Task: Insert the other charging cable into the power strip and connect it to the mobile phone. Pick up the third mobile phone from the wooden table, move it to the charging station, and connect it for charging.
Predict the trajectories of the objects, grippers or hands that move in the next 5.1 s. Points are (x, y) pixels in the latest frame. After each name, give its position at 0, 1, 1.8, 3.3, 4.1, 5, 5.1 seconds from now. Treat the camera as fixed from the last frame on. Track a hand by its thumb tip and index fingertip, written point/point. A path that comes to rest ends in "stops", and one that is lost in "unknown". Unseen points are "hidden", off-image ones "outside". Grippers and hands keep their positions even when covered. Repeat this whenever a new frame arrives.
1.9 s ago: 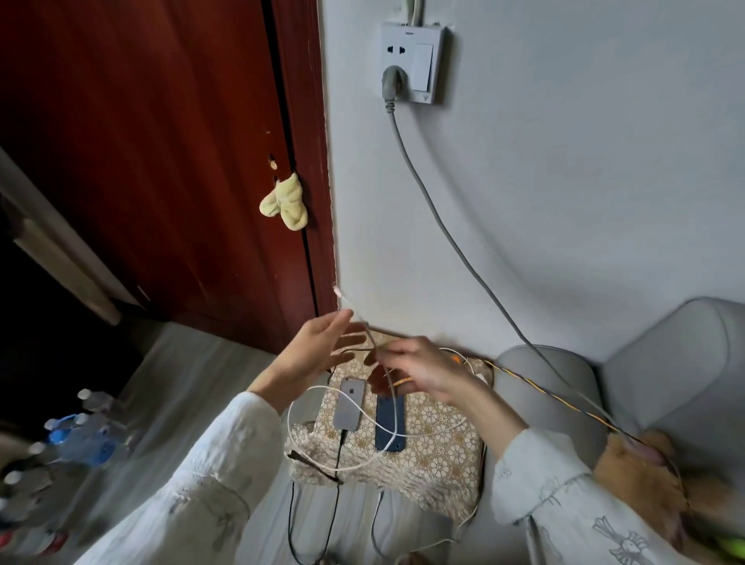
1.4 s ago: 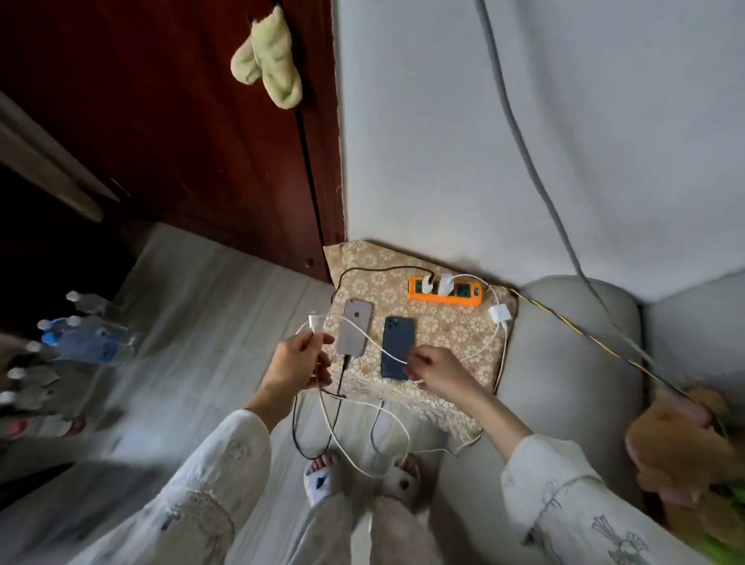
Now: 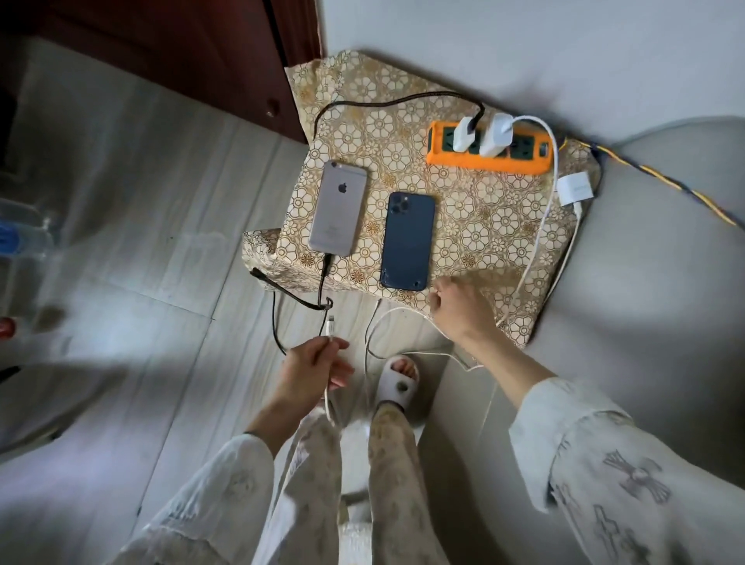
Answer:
dark blue smartphone: (407, 241) (398, 255) (414, 242) (389, 215) (310, 347) hidden hidden
white charging cable: (329, 390) (368, 317) (377, 314) (335, 364) (335, 364) hidden hidden
left hand: (333, 345)/(348, 350) (362, 296)/(366, 288) (363, 279)/(362, 292) (322, 258)/(329, 215) outside unknown
right hand: (430, 290)/(436, 288) (383, 240)/(385, 260) (381, 241)/(389, 257) (359, 235)/(422, 224) (84, 486)/(137, 413) unknown

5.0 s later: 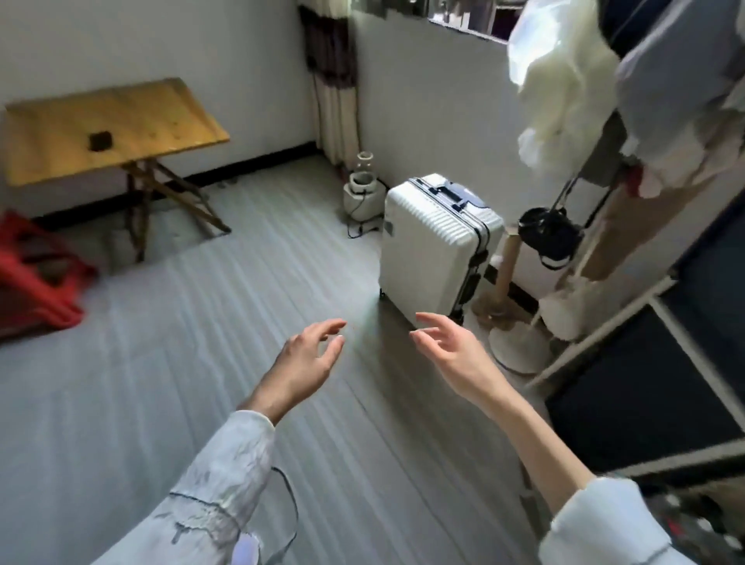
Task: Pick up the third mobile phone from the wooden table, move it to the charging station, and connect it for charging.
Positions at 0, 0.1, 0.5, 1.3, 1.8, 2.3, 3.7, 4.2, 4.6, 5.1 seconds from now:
black smartphone with red emblem: (100, 141) (100, 141) (100, 141) (100, 141) (100, 141) (100, 141) (157, 105) (243, 139) (327, 188) (446, 289)
left hand: (341, 337)/(346, 321) (302, 302)/(306, 290) (187, 192)/(189, 186) (90, 144)/(90, 143) (77, 128)/(75, 129) (74, 161)/(63, 158) (151, 100)/(153, 96) (248, 125)/(249, 128) (341, 178)/(341, 182) (472, 287)/(472, 289)
right hand: (412, 336)/(408, 318) (369, 287)/(366, 275) (251, 155)/(248, 151) (127, 98)/(128, 99) (107, 94)/(111, 98) (99, 128)/(113, 134) (143, 106)/(163, 101) (255, 143)/(265, 147) (335, 218)/(341, 222) (435, 360)/(445, 366)

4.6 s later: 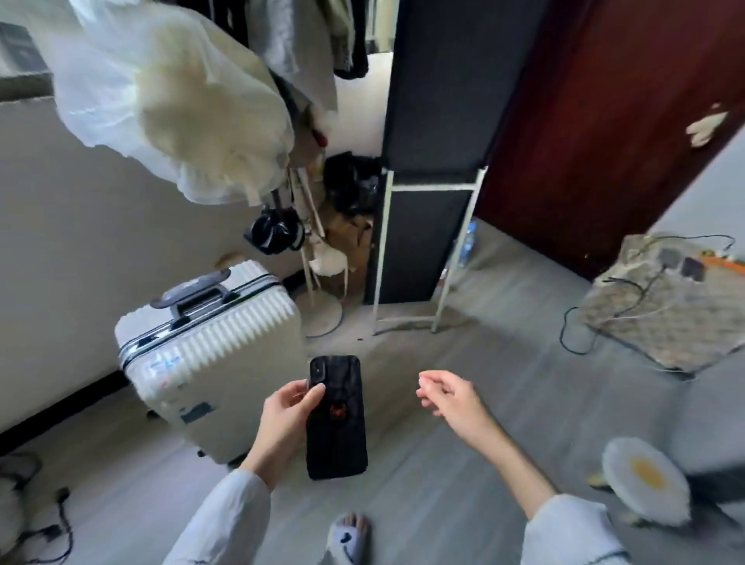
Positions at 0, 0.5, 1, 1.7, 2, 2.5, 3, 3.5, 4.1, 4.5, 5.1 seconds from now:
black smartphone with red emblem: (336, 416) (512, 262) (634, 220) (707, 200) (733, 219) (724, 256) (717, 266) (711, 262) (727, 250) (733, 238) (721, 263)
white charging cable: hidden hidden (737, 374) (737, 374) (737, 374) (737, 374) outside outside outside outside outside
left hand: (323, 387)/(328, 388) (503, 247)/(507, 247) (621, 212)/(621, 214) (695, 198)/(694, 200) (720, 216)/(716, 218) (712, 255)/(707, 255) (704, 265)/(701, 265) (698, 262)/(695, 261) (711, 253)/(711, 250) (718, 241)/(716, 240) (704, 264)/(699, 262)
right hand: (420, 386)/(415, 382) (580, 276)/(573, 275) (711, 233)/(701, 236) outside outside outside outside outside outside outside outside

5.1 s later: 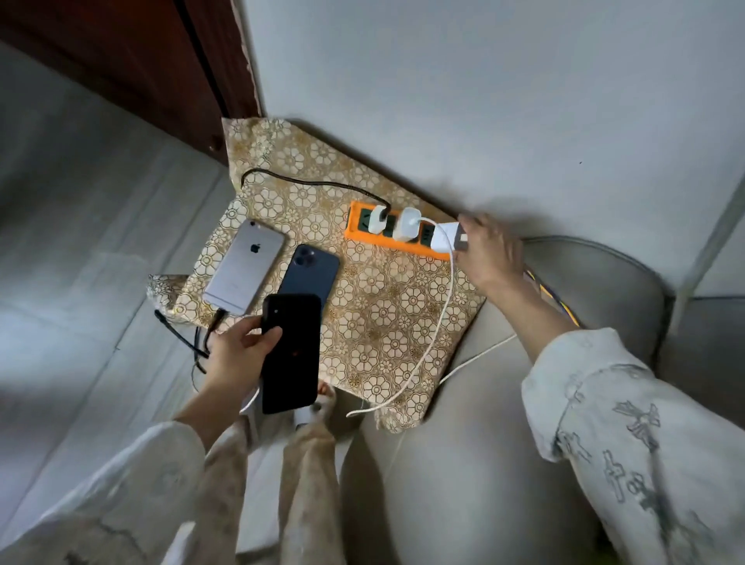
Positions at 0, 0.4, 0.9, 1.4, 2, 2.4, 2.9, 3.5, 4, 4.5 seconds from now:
black smartphone with red emblem: (291, 353) (351, 335) (365, 325) (357, 329) stops
white charger plug: (446, 238) (443, 232) (431, 231) stops
white charging cable: (477, 355) (480, 354) (473, 346) (468, 329) (448, 341) (449, 375) (437, 451) (510, 359) (431, 378) (402, 555)
left hand: (277, 328)/(271, 316) (338, 314)/(335, 308) (346, 309)/(343, 287) (335, 329)/(319, 270) (308, 354)/(299, 315) (371, 495)/(372, 444) (444, 457)/(452, 482) (436, 488)/(472, 425) (362, 541)/(383, 505) outside
right hand: (457, 249)/(461, 221) (452, 243)/(457, 208) (430, 245)/(436, 215) (428, 247)/(433, 220) (433, 367)/(433, 370) (453, 419)/(442, 427) (503, 418)/(486, 410) (572, 469)/(554, 500) (576, 450)/(562, 518) (384, 492)/(307, 503)

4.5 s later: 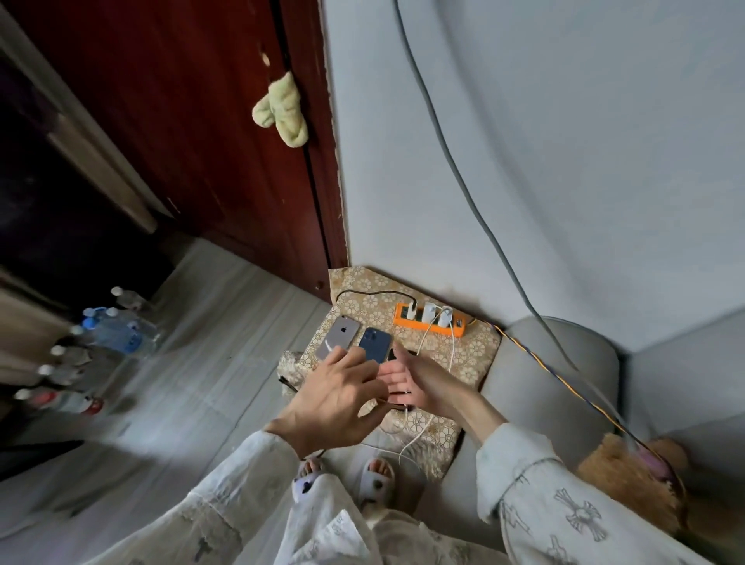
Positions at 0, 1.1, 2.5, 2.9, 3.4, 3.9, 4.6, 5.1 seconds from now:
black smartphone with red emblem: (400, 370) (400, 370) (400, 370) (400, 370) (400, 370) (395, 366) (405, 407) (407, 405)
white charging cable: (407, 414) (372, 410) (386, 385) (394, 424) (362, 380) (361, 384) (379, 377) (380, 378)
left hand: (394, 400)/(380, 400) (336, 312)/(357, 315) (329, 389)/(327, 398) (330, 423)/(333, 432) (326, 420)/(330, 433) (335, 418)/(340, 429) (365, 418)/(367, 427) (385, 421)/(386, 418)
right hand: (389, 339)/(369, 374) (367, 372)/(366, 396) (426, 384)/(442, 394) (404, 411)/(400, 420) (354, 391)/(347, 391) (381, 381)/(419, 372) (397, 405)/(401, 422) (405, 394)/(398, 418)

